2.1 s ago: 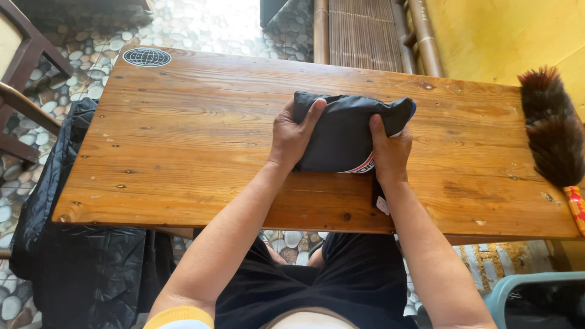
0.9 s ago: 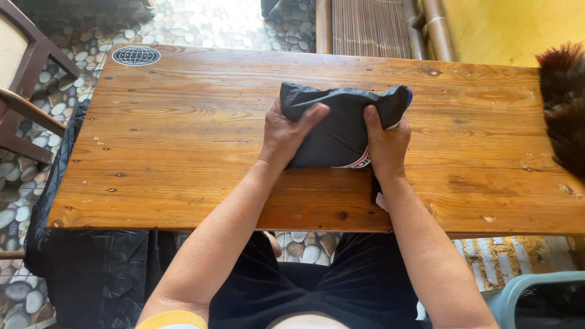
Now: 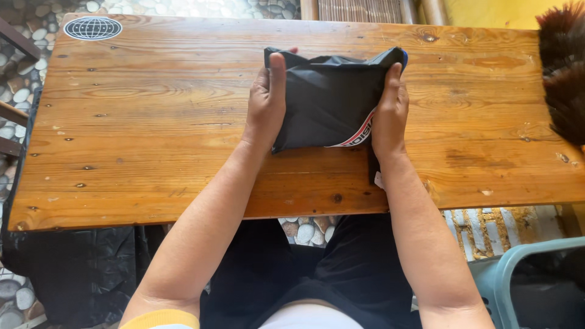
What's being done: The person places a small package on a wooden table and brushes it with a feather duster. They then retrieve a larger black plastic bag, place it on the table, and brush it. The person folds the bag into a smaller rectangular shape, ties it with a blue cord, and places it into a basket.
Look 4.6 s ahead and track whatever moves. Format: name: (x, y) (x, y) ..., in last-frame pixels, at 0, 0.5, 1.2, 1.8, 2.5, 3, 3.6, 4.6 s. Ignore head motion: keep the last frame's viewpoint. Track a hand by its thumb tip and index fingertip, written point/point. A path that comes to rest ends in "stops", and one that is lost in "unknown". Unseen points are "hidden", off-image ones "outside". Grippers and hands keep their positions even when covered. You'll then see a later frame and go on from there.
small black pouch with white and red label: (329, 101) (325, 102) (328, 92) (322, 90) (327, 95) (343, 89) (358, 115) (356, 108)
feather duster with orange handle: (565, 84) (565, 84) (579, 89) (385, 80) (483, 85) (499, 87) (492, 81) (520, 92)
left hand: (275, 59)/(300, 52) (306, 83)/(276, 38) (309, 85)/(291, 52) (294, 81)/(263, 59) (302, 87)/(262, 49) (313, 98)/(265, 43) (337, 140)/(336, 89) (331, 129)/(313, 73)
right hand: (398, 69)/(395, 63) (391, 76)/(398, 60) (560, 122)/outside (442, 143)/(415, 111) (505, 124)/(508, 106) (474, 110)/(506, 86) (472, 103)/(495, 79) (540, 134)/(546, 109)

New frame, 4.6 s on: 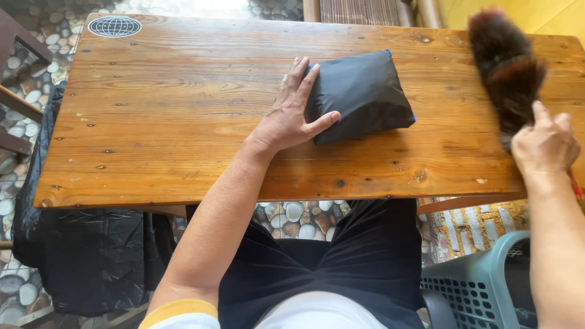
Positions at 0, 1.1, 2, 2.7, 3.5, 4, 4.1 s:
small black pouch with white and red label: (358, 97) (364, 97) (385, 126) (375, 121) (378, 125) outside outside
feather duster with orange handle: (512, 87) (404, 103) (506, 79) (518, 96) stops
left hand: (336, 116)/(319, 65) (342, 85)/(332, 68) (328, 147)/(375, 127) (355, 89)/(340, 96) (360, 95)/(349, 91) (528, 230)/(512, 226) (580, 289)/(561, 276)
right hand: (532, 126)/(537, 104) (472, 127)/(462, 107) (506, 97)/(534, 79) (402, 106)/(412, 115) (427, 120)/(418, 113) outside outside

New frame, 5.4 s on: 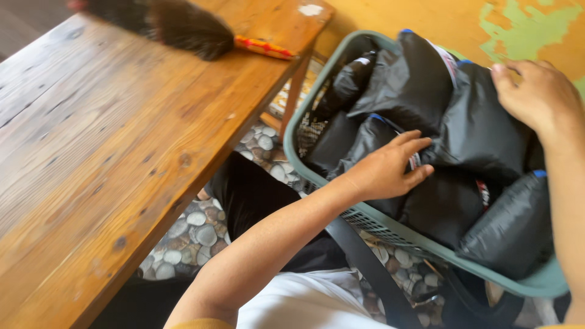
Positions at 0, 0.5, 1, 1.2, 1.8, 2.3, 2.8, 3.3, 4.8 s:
left hand: (429, 170)/(429, 140) (344, 164)/(347, 141) outside outside outside outside outside outside unknown

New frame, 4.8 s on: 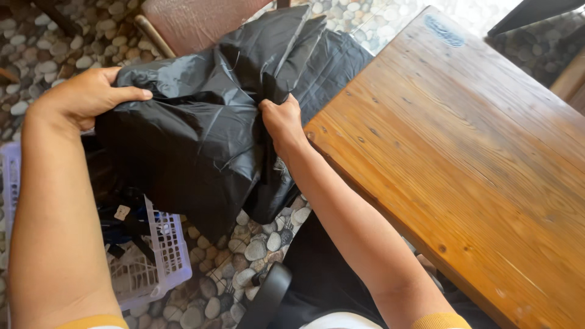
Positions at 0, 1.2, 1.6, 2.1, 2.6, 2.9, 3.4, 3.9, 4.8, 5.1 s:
feather duster with orange handle: hidden outside outside outside outside outside outside (580, 230) outside outside
large folded black plastic bag: (210, 119) (539, 167) outside outside outside outside outside outside outside (579, 193)
left hand: (152, 92)/(156, 84) (463, 83)/(471, 64) (492, 171)/(508, 120) (422, 217)/(455, 164) (441, 196)/(448, 171) (455, 193)/(449, 146) (436, 195)/(438, 158) (412, 184)/(427, 164) (392, 134)/(380, 118) (488, 88)/(479, 89)
right hand: (265, 107)/(263, 100) (466, 199)/(443, 196) (583, 231)/outside outside outside outside outside (504, 283)/(506, 238) outside (561, 322)/(570, 317)

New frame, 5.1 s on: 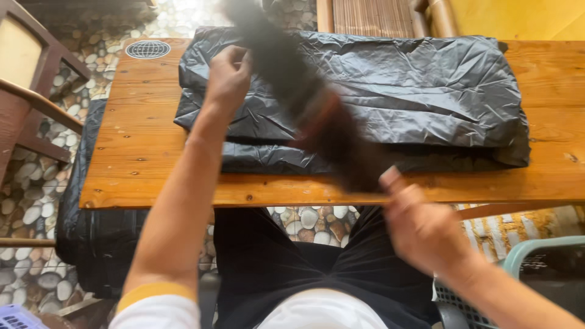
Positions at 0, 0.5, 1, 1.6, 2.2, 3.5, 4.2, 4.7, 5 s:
feather duster with orange handle: (322, 119) (422, 82) (528, 60) (582, 89) (572, 60) (572, 60) (563, 51) (512, 77) (475, 96)
large folded black plastic bag: (352, 102) (350, 103) (338, 104) (342, 108) (347, 114) (346, 24) (358, 112) (359, 111) (353, 109)
left hand: (254, 51)/(255, 53) (265, 42)/(262, 50) (257, 71)/(249, 69) (211, 69)/(183, 72) (225, 77)/(211, 85) outside (190, 111)/(214, 98) (226, 127)/(209, 98) (222, 126)/(209, 99)
right hand: (390, 209)/(398, 199) (442, 176)/(443, 147) (521, 147)/(537, 144) (583, 151)/outside (494, 83)/(490, 93) (551, 27)/(560, 8) (569, 95)/(570, 62) unknown

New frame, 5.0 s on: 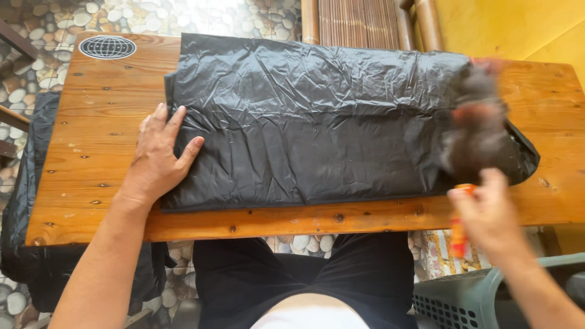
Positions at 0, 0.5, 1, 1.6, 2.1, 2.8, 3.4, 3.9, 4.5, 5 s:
feather duster with orange handle: (477, 137) (307, 138) (433, 136) (520, 136) (353, 149) (479, 123) (562, 120) (568, 106) (568, 106) hidden
large folded black plastic bag: (343, 123) (345, 124) (340, 127) (339, 128) (344, 131) (340, 135) (336, 134) (337, 129) (337, 131) (350, 66)
left hand: (199, 141)/(183, 109) (198, 142)/(185, 113) (197, 140)/(187, 112) (198, 143)/(187, 115) (197, 142)/(186, 114) (198, 145)/(187, 116) (190, 122)/(149, 99) (198, 102)/(189, 106) (200, 99)/(199, 106) (182, 48)/(177, 32)
right hand: (456, 191)/(482, 169) (355, 218)/(345, 182) (420, 210)/(423, 179) (488, 189)/(499, 168) (347, 226)/(345, 191) (482, 187)/(483, 166) (557, 168)/(571, 150) (481, 104)/(475, 113) (479, 119)/(470, 112) (511, 83)/(519, 64)

